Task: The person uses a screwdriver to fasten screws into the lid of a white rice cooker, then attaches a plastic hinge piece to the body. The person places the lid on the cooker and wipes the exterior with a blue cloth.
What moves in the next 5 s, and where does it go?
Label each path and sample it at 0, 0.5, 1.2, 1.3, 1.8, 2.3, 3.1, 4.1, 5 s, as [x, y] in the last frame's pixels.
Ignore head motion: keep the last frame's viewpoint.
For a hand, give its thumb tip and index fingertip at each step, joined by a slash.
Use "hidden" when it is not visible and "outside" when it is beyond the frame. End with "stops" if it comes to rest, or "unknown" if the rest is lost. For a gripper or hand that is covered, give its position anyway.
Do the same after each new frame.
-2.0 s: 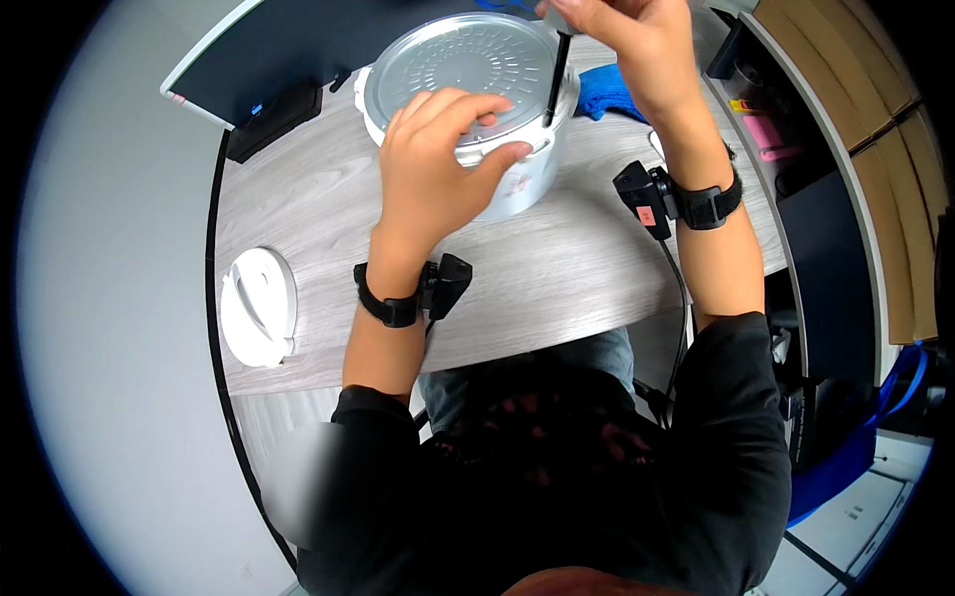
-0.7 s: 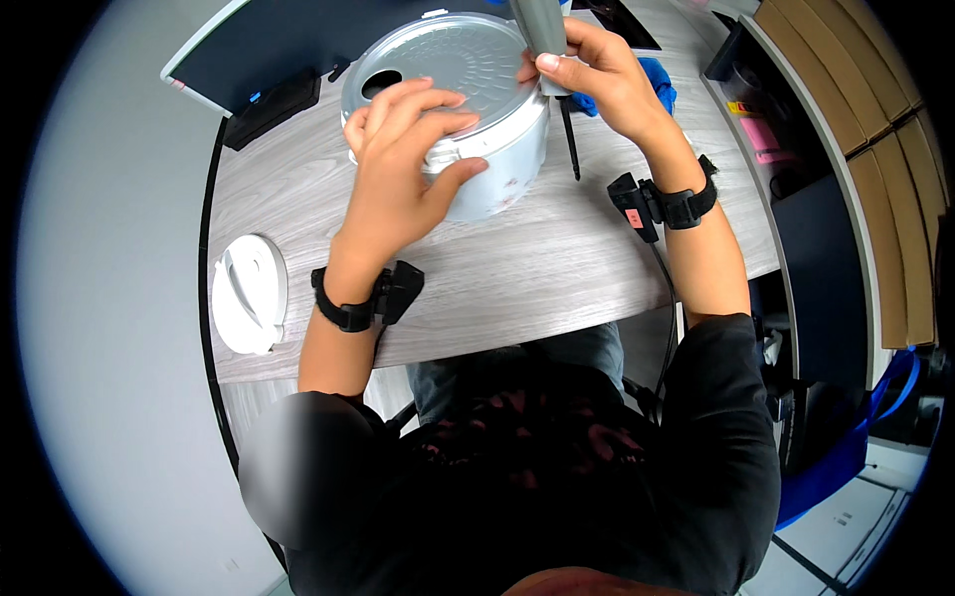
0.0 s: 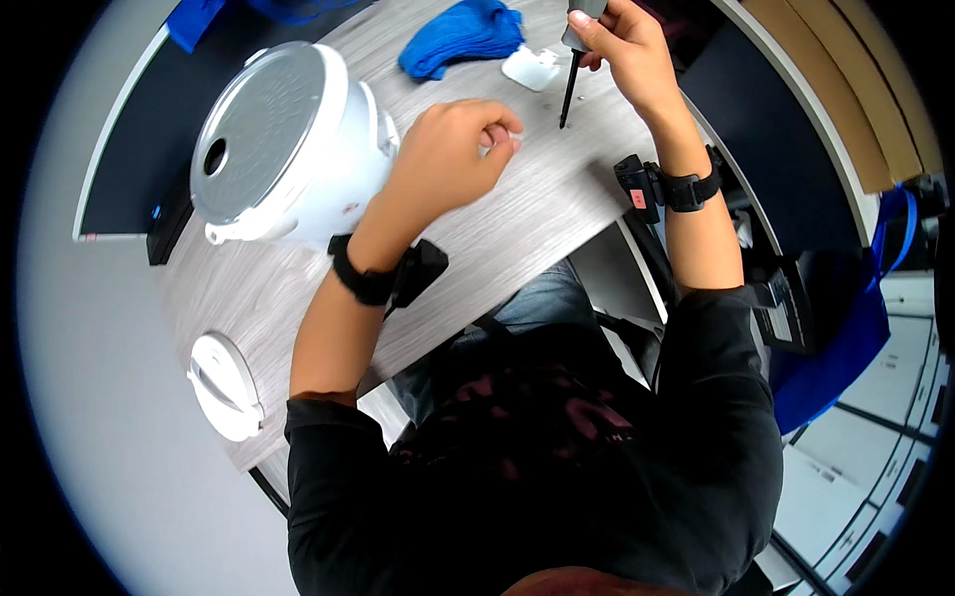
gray-handled screwdriver: [579, 33] [636, 65] [549, 53] [532, 51] [487, 59] [471, 63] [267, 33] [250, 49] [246, 50]
small screw: [560, 113] [575, 124] [497, 154] [487, 161] [466, 163] [455, 161] [304, 112] [295, 106] [287, 117]
left hand: [512, 143]/[513, 129] [570, 131]/[567, 122] [487, 159]/[489, 152] [479, 164]/[479, 157] [464, 170]/[459, 141] [458, 167]/[454, 140] [315, 111]/[307, 80] [302, 107]/[294, 78] [289, 86]/[291, 66]
right hand: [567, 19]/[569, 11] [621, 52]/[623, 49] [537, 40]/[538, 30] [519, 37]/[521, 26] [474, 41]/[468, 23] [458, 48]/[454, 26] outside [186, 36]/[198, 17] [203, 45]/[197, 15]

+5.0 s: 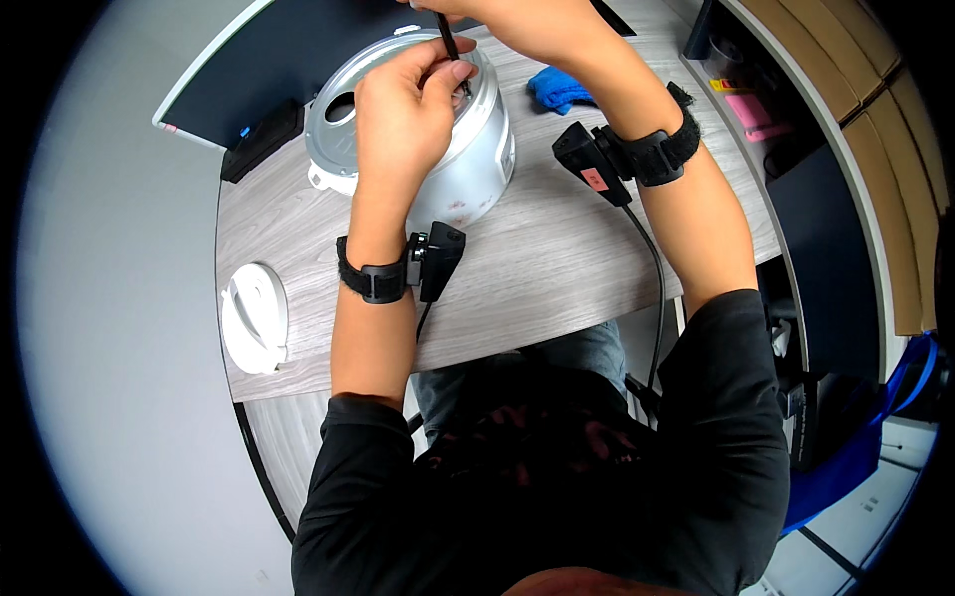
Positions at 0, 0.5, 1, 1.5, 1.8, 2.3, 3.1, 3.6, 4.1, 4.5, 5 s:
white rice cooker: [418, 130] [418, 130] [418, 130] [418, 130] [425, 128] [444, 123] [493, 123] [474, 116] [459, 113] stops
gray-handled screwdriver: [442, 15] [454, 6] [455, 7] outside [460, 86] [461, 133] [584, 75] [578, 93] [584, 82] [720, 119] [742, 154]
left hand: [460, 64]/[465, 47] [468, 65]/[470, 56] [471, 60]/[475, 42] [489, 63]/[426, 4] [366, 149]/[353, 113] [419, 181]/[405, 153] [420, 173]/[405, 114] [466, 169]/[422, 137] [501, 148]/[452, 120] [631, 210]/[637, 192] [662, 189]/[662, 182]
right hand: outside [392, 4]/outside [417, 6]/outside outside [428, 114]/[432, 91] [438, 168]/[441, 134] [566, 75]/[560, 71] [556, 98]/[542, 78] [561, 80]/[547, 55] [706, 107]/[707, 104] [734, 141]/[731, 139]

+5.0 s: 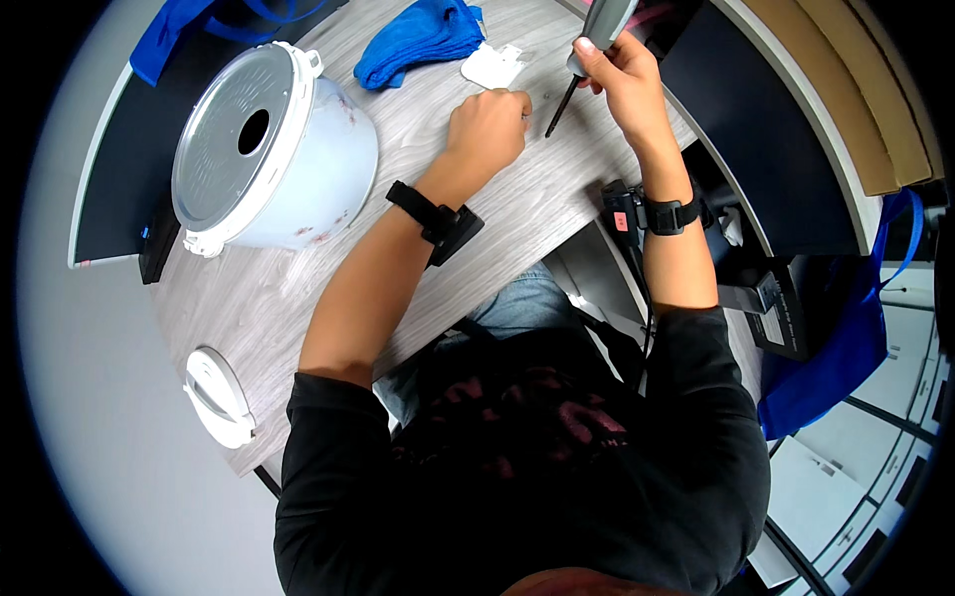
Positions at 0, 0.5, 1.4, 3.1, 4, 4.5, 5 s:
gray-handled screwdriver: [586, 52] [503, 54] [339, 98] [156, 143] [145, 149] stops
small screw: [528, 113] [457, 142] [373, 196] [232, 194] [207, 220] stops
left hand: [521, 123]/[520, 115] [454, 145]/[453, 137] [377, 200]/[365, 180] [242, 182]/[236, 159] [237, 164]/[239, 143] [240, 161]/[242, 148] [213, 172]/[232, 142]
right hand: [569, 42]/[569, 42] [482, 48]/[478, 37] [321, 96]/[325, 84] [113, 152]/[128, 126] [119, 168]/[111, 126] [127, 175]/[114, 141] [133, 175]/[118, 133]

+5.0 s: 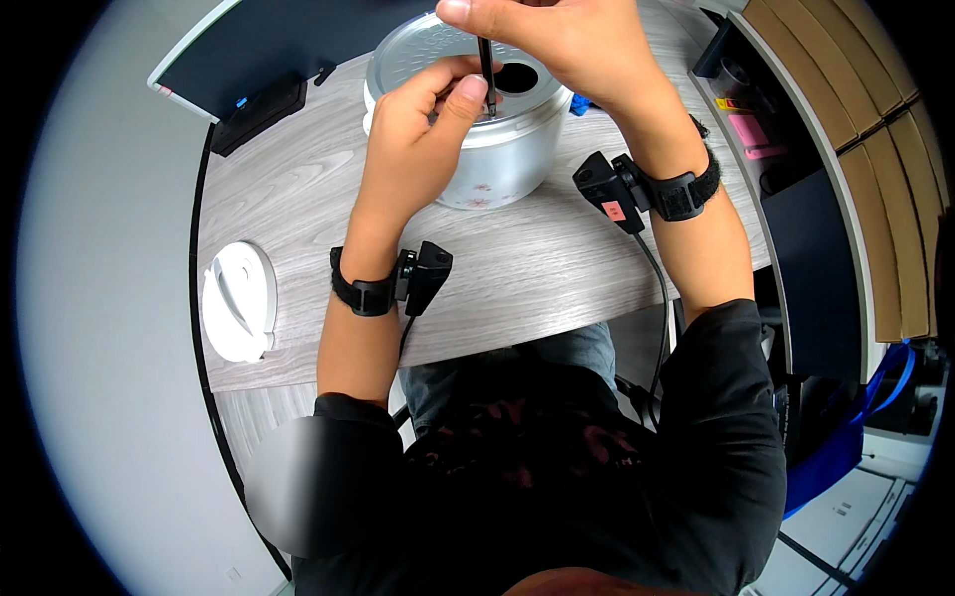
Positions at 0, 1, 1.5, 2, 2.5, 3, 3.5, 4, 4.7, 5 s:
gray-handled screwdriver: [479, 15] [523, 96] [570, 75] [702, 129] [740, 178] [730, 179] [696, 152] [631, 123] [601, 114] [557, 57]
small screw: hidden hidden hidden hidden [656, 179] [651, 177] [619, 184] [552, 201] [549, 212] [531, 188]
left hand: [483, 81]/[495, 70] [425, 162]/[409, 105] [491, 154]/[454, 114] [608, 196]/[607, 189] [650, 189]/[648, 173] [649, 183]/[647, 175] [613, 184]/[614, 183] [548, 209]/[552, 183] [543, 215]/[552, 187] [523, 189]/[529, 154]
right hand: [444, 12]/outside [504, 127]/[503, 99] [554, 83]/[547, 63] [692, 125]/[690, 111] [733, 166]/[731, 166] [726, 166]/[725, 167] [695, 138]/[688, 131] [638, 107]/[627, 86] [602, 97]/[583, 73] [551, 12]/[525, 1]

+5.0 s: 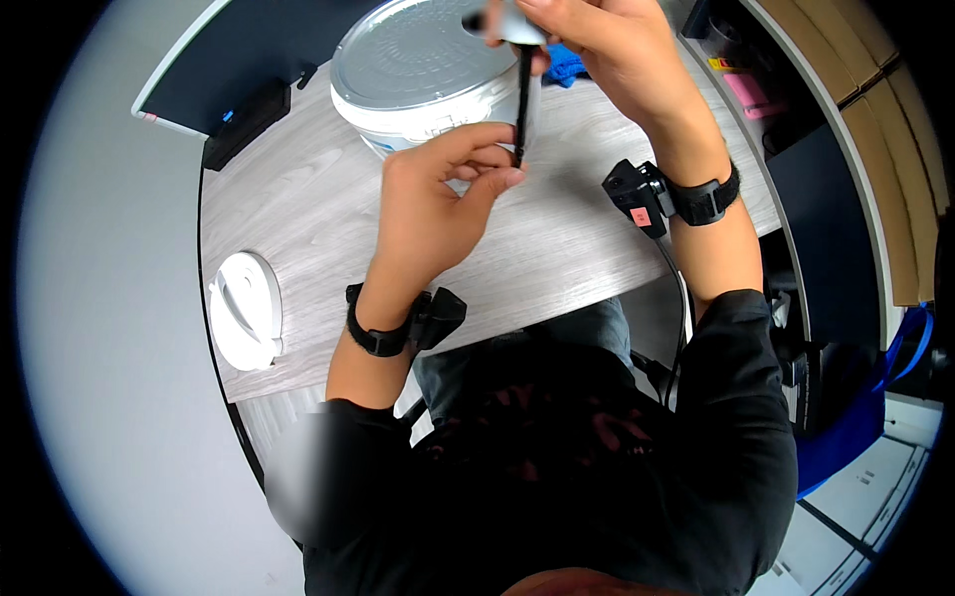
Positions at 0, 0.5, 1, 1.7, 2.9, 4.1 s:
gray-handled screwdriver: [525, 27] outside outside outside outside [553, 26]
small screw: [516, 167] [437, 90] [436, 93] [431, 92] [431, 95] hidden
left hand: [511, 169]/[514, 132] [435, 93]/[431, 60] [431, 96]/[431, 69] [443, 73]/[435, 72] [430, 71]/[453, 70] [477, 135]/[466, 63]
right hand: outside outside outside outside outside [537, 21]/[526, 21]

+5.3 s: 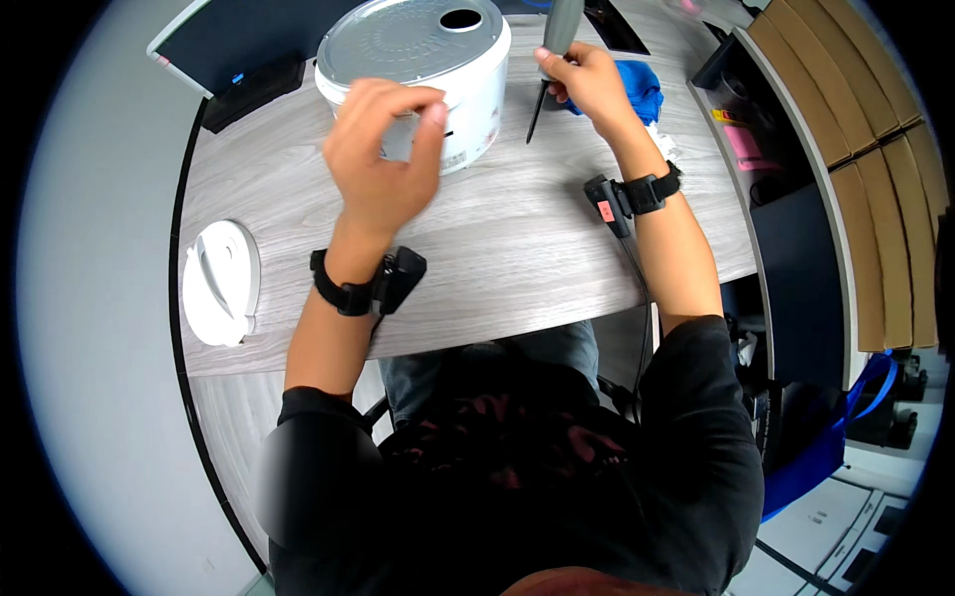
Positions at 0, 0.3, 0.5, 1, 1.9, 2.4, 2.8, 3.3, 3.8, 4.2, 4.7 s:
gray-handled screwdriver: [552, 57] [527, 91] [520, 99] [517, 104] [518, 101] [518, 101] [518, 101] [518, 101] [518, 101] [518, 101] hidden
white plastic hinge piece: [661, 145] [661, 145] [661, 145] [661, 145] [650, 144] [630, 155] [605, 156] [581, 157] [566, 155] [450, 154] [415, 148]
left hand: [455, 121]/[449, 90] [529, 199]/[527, 162] [530, 214]/[523, 168] [528, 214]/[522, 166] [619, 209]/[621, 181] [607, 197]/[611, 163] [599, 190]/[598, 139] [573, 194]/[580, 162] [552, 179]/[566, 154] [441, 180]/[450, 158] [394, 169]/[397, 160]
right hand: [527, 55]/[534, 62] [509, 89]/[536, 77] [502, 97]/[532, 83] [499, 101]/[525, 97] [664, 146]/[667, 136] [633, 150]/[637, 146] [617, 143]/[617, 143] [590, 154]/[595, 147] [572, 144]/[572, 137] [494, 171]/[471, 128] [477, 147]/[475, 142]

